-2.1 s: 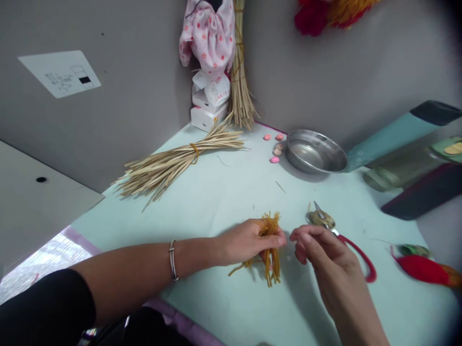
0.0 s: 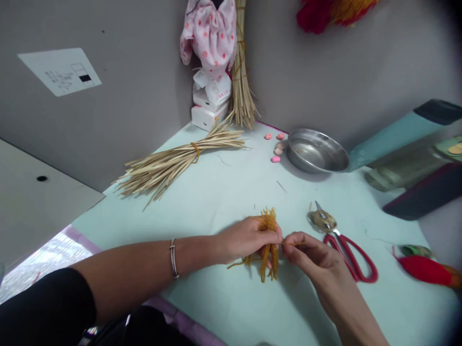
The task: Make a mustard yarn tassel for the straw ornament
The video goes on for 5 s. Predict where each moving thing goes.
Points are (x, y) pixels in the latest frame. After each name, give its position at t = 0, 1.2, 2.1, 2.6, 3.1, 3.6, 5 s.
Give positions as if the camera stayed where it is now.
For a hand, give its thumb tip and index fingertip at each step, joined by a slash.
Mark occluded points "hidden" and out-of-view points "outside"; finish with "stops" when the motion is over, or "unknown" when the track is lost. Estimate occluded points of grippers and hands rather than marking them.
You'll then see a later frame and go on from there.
mustard yarn bundle: (269, 240) (272, 235) (264, 226) (263, 230) (264, 228) (267, 231) (268, 236)
left hand: (281, 239)/(279, 241) (298, 247)/(282, 236) (292, 228)/(278, 226) (294, 234)/(278, 232) (281, 229)/(277, 233) (281, 236)/(279, 237) (293, 238)/(281, 237)
right hand: (283, 246)/(284, 250) (297, 235)/(289, 245) (289, 240)/(288, 247) (292, 231)/(284, 239) (274, 237)/(272, 243) (283, 237)/(280, 241) (288, 236)/(282, 240)

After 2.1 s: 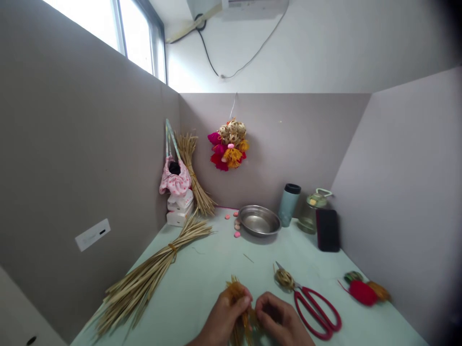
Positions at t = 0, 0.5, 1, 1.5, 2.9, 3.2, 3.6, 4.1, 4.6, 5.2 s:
mustard yarn bundle: (238, 306) (239, 311) (241, 310) (244, 312) stops
left hand: (252, 296)/(250, 301) (257, 302)/(253, 308) (251, 302)/(252, 310) (253, 311)/(253, 313) (258, 306)/(254, 312) (255, 306)/(253, 312) (257, 310)/(254, 315) (257, 307)/(254, 313) (260, 302)/(259, 314) (260, 304)/(255, 314)
right hand: (254, 308)/(259, 318) (254, 300)/(258, 314) (249, 315)/(253, 325) (255, 311)/(258, 318) (254, 307)/(256, 315) (253, 307)/(255, 317) (252, 307)/(255, 317) (254, 306)/(257, 315) (257, 300)/(260, 316) (259, 295)/(271, 327)

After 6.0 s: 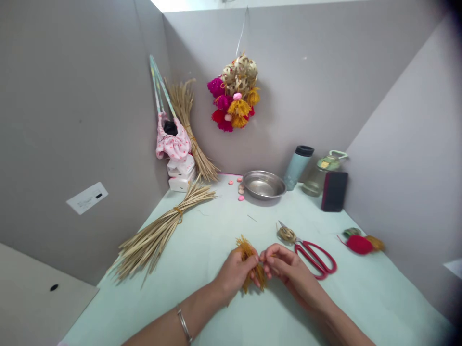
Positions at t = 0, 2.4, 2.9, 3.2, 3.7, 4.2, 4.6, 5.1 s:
mustard yarn bundle: (250, 261) (250, 263) (247, 261) (245, 266) (247, 269) (252, 268) (247, 277) (245, 272)
left hand: (261, 255)/(259, 261) (257, 265)/(258, 265) (256, 261)/(254, 262) (256, 265)/(254, 263) (261, 271)/(258, 268) (265, 265)/(261, 268) (263, 278)/(258, 273) (260, 271)/(257, 267)

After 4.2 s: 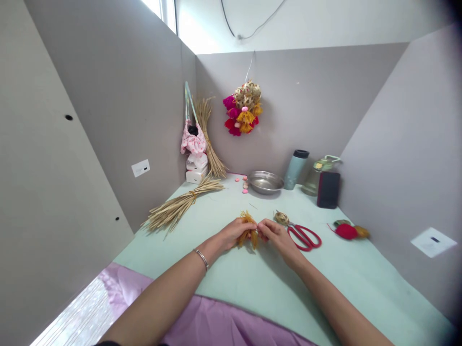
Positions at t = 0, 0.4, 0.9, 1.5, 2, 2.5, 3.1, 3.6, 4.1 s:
mustard yarn bundle: (249, 230) (245, 234) (243, 230) stops
right hand: (258, 223)/(260, 235) (262, 220)/(261, 227) (251, 228)/(254, 236) (251, 224)/(255, 236) (251, 222)/(256, 235) (250, 226)/(251, 232) (251, 232)/(250, 233) (251, 224)/(251, 231) (253, 224)/(251, 224)

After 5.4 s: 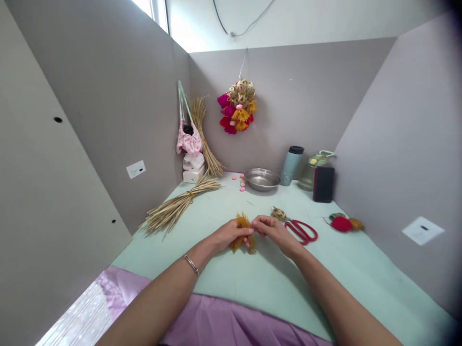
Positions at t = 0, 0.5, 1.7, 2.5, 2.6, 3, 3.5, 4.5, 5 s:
left hand: (254, 230)/(253, 233) (249, 221)/(249, 225) (249, 221)/(249, 225) (251, 226)/(250, 229) (251, 226)/(250, 230) (250, 225)/(249, 230) (250, 227)/(251, 232) (249, 225)/(248, 230) (249, 222)/(244, 230)
right hand: (252, 221)/(254, 231) (249, 224)/(251, 234) (252, 219)/(253, 227) (251, 225)/(251, 228) (250, 226)/(251, 228) (251, 226)/(251, 228) (248, 222)/(252, 232) (251, 228)/(251, 230) (253, 220)/(251, 220)

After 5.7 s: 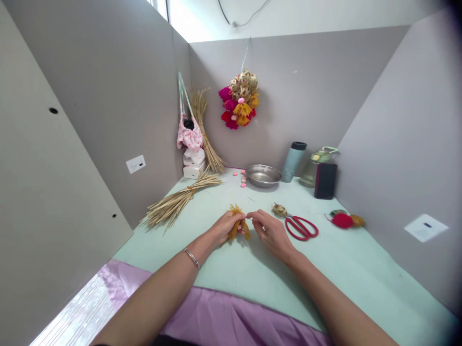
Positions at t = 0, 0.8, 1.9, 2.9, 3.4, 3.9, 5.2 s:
right hand: (257, 221)/(245, 219) (260, 222)/(258, 227) (250, 223)/(252, 229) stops

